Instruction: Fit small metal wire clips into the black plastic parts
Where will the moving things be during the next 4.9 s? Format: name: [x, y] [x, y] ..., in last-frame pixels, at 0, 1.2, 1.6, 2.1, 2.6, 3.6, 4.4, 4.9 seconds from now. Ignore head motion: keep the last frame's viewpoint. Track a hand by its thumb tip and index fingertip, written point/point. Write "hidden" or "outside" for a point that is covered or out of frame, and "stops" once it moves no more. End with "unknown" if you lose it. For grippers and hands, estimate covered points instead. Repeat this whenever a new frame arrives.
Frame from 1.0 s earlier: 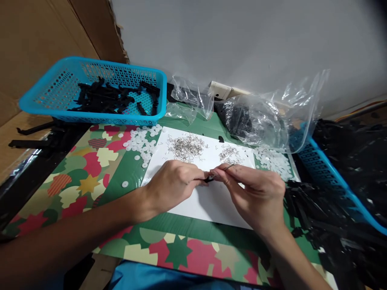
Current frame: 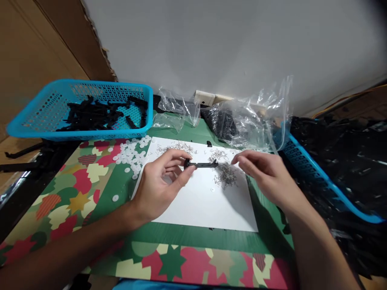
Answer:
black plastic part: [201, 164] [178, 145] [185, 153] [196, 162] [196, 159] [199, 177] [201, 180] [200, 180]
thin metal needle tool: hidden [197, 160] [200, 161] [200, 174] [204, 169] [213, 170] [214, 173] [213, 174]
left hand: [193, 168]/[191, 160] [177, 160]/[182, 159] [188, 165]/[193, 165] [198, 172]/[196, 178] [199, 168]/[195, 175] [202, 188]/[204, 190] [200, 193]/[207, 196] [199, 194]/[210, 195]
right hand: [239, 158]/[235, 164] [192, 165]/[195, 164] [195, 163]/[196, 166] [203, 173]/[198, 176] [201, 171]/[199, 176] [212, 171]/[207, 172] [214, 174]/[207, 175] [215, 174]/[206, 174]

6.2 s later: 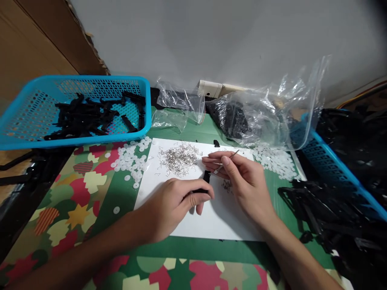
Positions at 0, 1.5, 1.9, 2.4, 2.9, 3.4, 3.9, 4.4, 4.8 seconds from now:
black plastic part: [206, 180] [205, 179] [212, 181] outside outside hidden hidden hidden hidden
black plastic part: hidden hidden hidden hidden hidden hidden hidden [112, 108] [134, 139]
left hand: [210, 193]/[212, 201] [205, 180]/[201, 195] [204, 177]/[202, 193] [193, 169]/[193, 156] [179, 154]/[180, 153] [118, 116]/[120, 110] [129, 120]/[126, 116] [105, 99]/[113, 95] [150, 117]/[155, 131]
right hand: [223, 157]/[212, 158] [215, 159]/[205, 163] [221, 177]/[209, 170] outside/[379, 206] outside [246, 195]/[231, 184] [229, 179]/[227, 179] [228, 182]/[228, 186] [231, 158]/[224, 157]

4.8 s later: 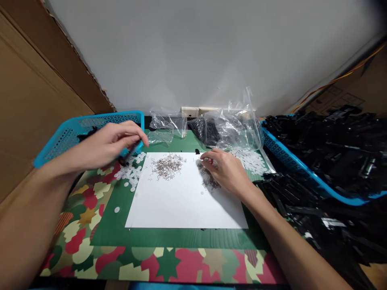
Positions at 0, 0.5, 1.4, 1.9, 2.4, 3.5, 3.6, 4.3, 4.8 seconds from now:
black plastic part: [131, 151] [184, 190] [173, 194] [167, 194] [165, 192] [165, 191] [163, 190] [173, 171] [175, 170]
left hand: [141, 135]/[145, 145] [184, 180]/[186, 181] [180, 173]/[182, 183] [178, 171]/[182, 183] [177, 171]/[180, 183] [173, 171]/[173, 154] [169, 167]/[168, 150] [173, 174]/[178, 153] [174, 176]/[184, 164]
right hand: [207, 161]/[203, 161] [203, 163]/[202, 166] [209, 166]/[204, 169] [211, 164]/[208, 167] [209, 167]/[207, 170] [193, 166]/[195, 167] [193, 168]/[193, 169] [190, 180]/[186, 179] [190, 182]/[186, 182]

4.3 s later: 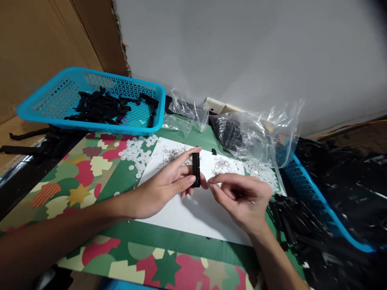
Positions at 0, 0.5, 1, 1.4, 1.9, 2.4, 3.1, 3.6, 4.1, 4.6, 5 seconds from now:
black plastic part: [196, 170] [199, 169] [199, 172] [198, 172] [198, 173] [198, 174] [196, 174] [196, 172] [196, 178] [197, 180] [198, 181]
left hand: [199, 175]/[202, 149] [202, 178]/[209, 164] [204, 177]/[206, 171] [203, 178]/[204, 176] [203, 177]/[202, 169] [203, 180]/[209, 171] [202, 179]/[208, 170] [201, 174]/[204, 170] [199, 176]/[198, 183] [198, 178]/[198, 184] [200, 179]/[199, 178]
right hand: [212, 185]/[211, 183] [212, 187]/[210, 188] [208, 188]/[203, 189] [208, 188]/[204, 190] [207, 188]/[204, 193] [204, 189]/[204, 200] [202, 189]/[200, 192] [208, 183]/[205, 183] [201, 191]/[199, 194] [200, 194]/[198, 197] [200, 196]/[196, 200]

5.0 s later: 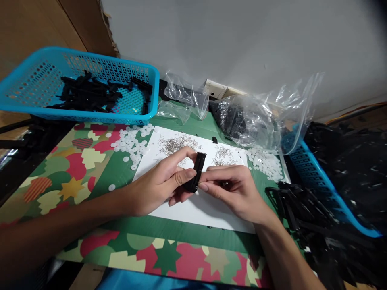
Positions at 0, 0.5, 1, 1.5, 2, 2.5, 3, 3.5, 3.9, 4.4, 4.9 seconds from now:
black plastic part: [197, 172] [197, 173] [200, 179] [209, 170] [208, 170] [202, 174] [199, 177] [202, 178] [201, 179] [199, 178] [203, 179]
thin metal needle tool: hidden hidden hidden hidden [230, 156] [214, 162] [209, 161] [211, 162] [211, 163] [213, 170] [220, 167]
left hand: [199, 169]/[199, 168] [200, 170]/[198, 172] [202, 177]/[196, 178] [206, 189]/[199, 173] [195, 181]/[200, 175] [194, 180]/[197, 178] [193, 180]/[194, 180] [193, 182]/[193, 186] [194, 184]/[197, 182] [195, 183]/[194, 184] [193, 183]/[197, 182]
right hand: [199, 187]/[196, 191] [197, 191]/[193, 194] [203, 182]/[205, 186] [214, 161]/[220, 182] [231, 157]/[215, 162] [216, 154]/[214, 163] [206, 158]/[206, 165] [208, 162]/[208, 176] [208, 166]/[207, 179] [210, 173]/[205, 177] [219, 169]/[209, 180]

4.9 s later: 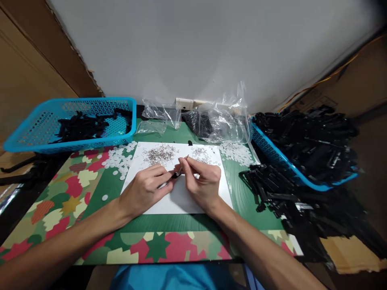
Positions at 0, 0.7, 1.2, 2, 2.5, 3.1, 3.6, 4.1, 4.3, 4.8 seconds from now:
black plastic part: [177, 173] [175, 175] [177, 173] [149, 141] [153, 147] [165, 155] [164, 156] [170, 162] [175, 166] [175, 168]
thin metal needle tool: [185, 160] [180, 162] [185, 159] [177, 158] [179, 159] [172, 162] [174, 158] [182, 157] [184, 156] [188, 162]
left hand: [172, 179]/[175, 178] [173, 180]/[174, 181] [173, 180]/[176, 177] [154, 152]/[149, 149] [158, 159]/[157, 157] [166, 162]/[169, 169] [165, 162]/[165, 171] [173, 173]/[175, 171] [174, 172]/[177, 176] [174, 169]/[176, 174]
right hand: [183, 161]/[179, 172] [180, 163]/[178, 172] [186, 159]/[180, 168] [172, 162]/[172, 163] [179, 163]/[176, 166] [170, 164]/[167, 165] [167, 162]/[169, 165] [183, 157]/[185, 162] [185, 157]/[186, 160] [188, 162]/[186, 164]

